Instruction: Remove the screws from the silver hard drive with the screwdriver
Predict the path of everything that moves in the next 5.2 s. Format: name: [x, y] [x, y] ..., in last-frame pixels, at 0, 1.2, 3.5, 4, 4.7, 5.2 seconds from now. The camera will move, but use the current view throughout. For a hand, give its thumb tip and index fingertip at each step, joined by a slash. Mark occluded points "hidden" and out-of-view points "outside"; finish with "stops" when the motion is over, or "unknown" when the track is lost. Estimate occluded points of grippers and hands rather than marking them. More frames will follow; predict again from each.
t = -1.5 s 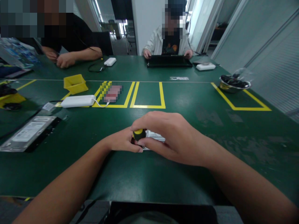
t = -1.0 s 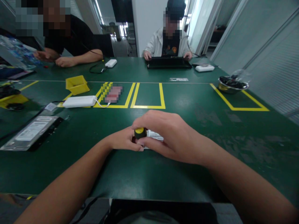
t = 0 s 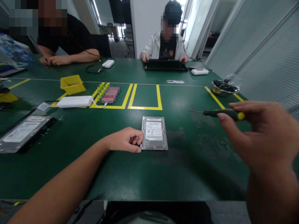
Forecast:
black and yellow screwdriver: [219, 114] [203, 120] stops
tiny screw: hidden hidden hidden hidden [222, 120] [159, 131]
left hand: [140, 152]/[137, 146] [141, 153]/[137, 146] [142, 152]/[135, 143] [141, 152]/[134, 144] [135, 144]/[133, 141] [144, 130]/[145, 129]
right hand: [218, 117]/[231, 111] [205, 122]/[209, 119] unknown

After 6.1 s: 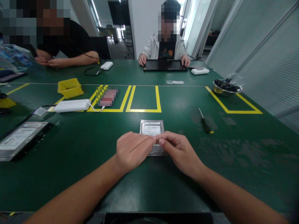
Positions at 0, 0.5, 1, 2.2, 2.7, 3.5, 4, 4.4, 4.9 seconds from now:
silver hard drive: [152, 135] [152, 135] [152, 136] [148, 133] [146, 131] [146, 130] [148, 129] stops
tiny screw: [156, 139] [145, 136] [149, 136] hidden hidden hidden hidden hidden hidden
left hand: [151, 143]/[155, 140] [143, 136]/[144, 137] [145, 137]/[146, 136] [160, 152]/[162, 153] [163, 152]/[165, 154] [160, 151]/[161, 153] [159, 147]/[161, 150] [161, 150]/[163, 153] [162, 151]/[164, 154]
right hand: [158, 141]/[153, 142] [165, 163]/[160, 132] [162, 158]/[158, 135] [160, 156]/[158, 133] [160, 154]/[157, 132] [160, 153]/[157, 132] [160, 156]/[158, 132] [160, 155]/[158, 132] [161, 153]/[158, 132]

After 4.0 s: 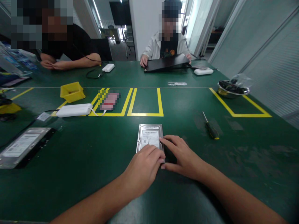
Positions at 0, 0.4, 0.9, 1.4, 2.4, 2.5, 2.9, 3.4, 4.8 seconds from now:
left hand: [161, 158]/[163, 161] [163, 161]/[166, 164] [165, 162]/[166, 165] stops
right hand: [163, 167]/[160, 140] [162, 165]/[160, 140] [164, 163]/[160, 140] [165, 164]/[160, 140] [172, 160]/[167, 137] [173, 159]/[168, 137] [173, 159]/[169, 137] [185, 144]/[184, 128] [207, 132]/[210, 126]

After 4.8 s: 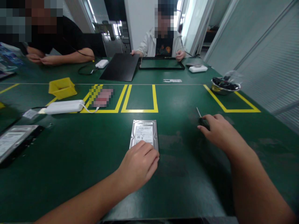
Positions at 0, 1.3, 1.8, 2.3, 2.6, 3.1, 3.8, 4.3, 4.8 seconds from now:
black and yellow screwdriver: [204, 123] [207, 111] [181, 137] [181, 138] [179, 139] hidden hidden hidden hidden
right hand: [199, 126]/[203, 120] [227, 105]/[219, 105] [192, 131]/[187, 126] [188, 135]/[184, 128] [187, 137]/[183, 130] [176, 148]/[170, 138] [172, 147]/[163, 138] [171, 142]/[161, 136] [172, 143]/[163, 135]

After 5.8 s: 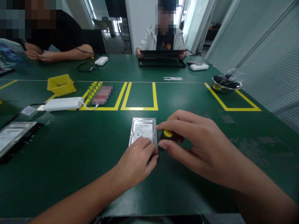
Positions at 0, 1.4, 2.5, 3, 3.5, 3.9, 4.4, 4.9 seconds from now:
black and yellow screwdriver: [167, 136] hidden [164, 141] [166, 139] [166, 138] [165, 143] [159, 144] hidden
right hand: [163, 143]/[160, 138] [167, 150]/[167, 160] [171, 139]/[163, 144] [167, 141]/[159, 141] [171, 140]/[165, 143] [168, 144]/[165, 145] [161, 146]/[159, 148] unknown

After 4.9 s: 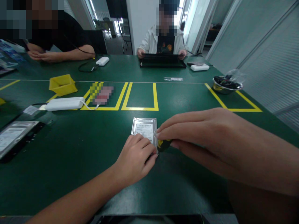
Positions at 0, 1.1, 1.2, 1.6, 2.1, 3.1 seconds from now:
black and yellow screwdriver: hidden [169, 141] [165, 142] [163, 146] [162, 148] [159, 152]

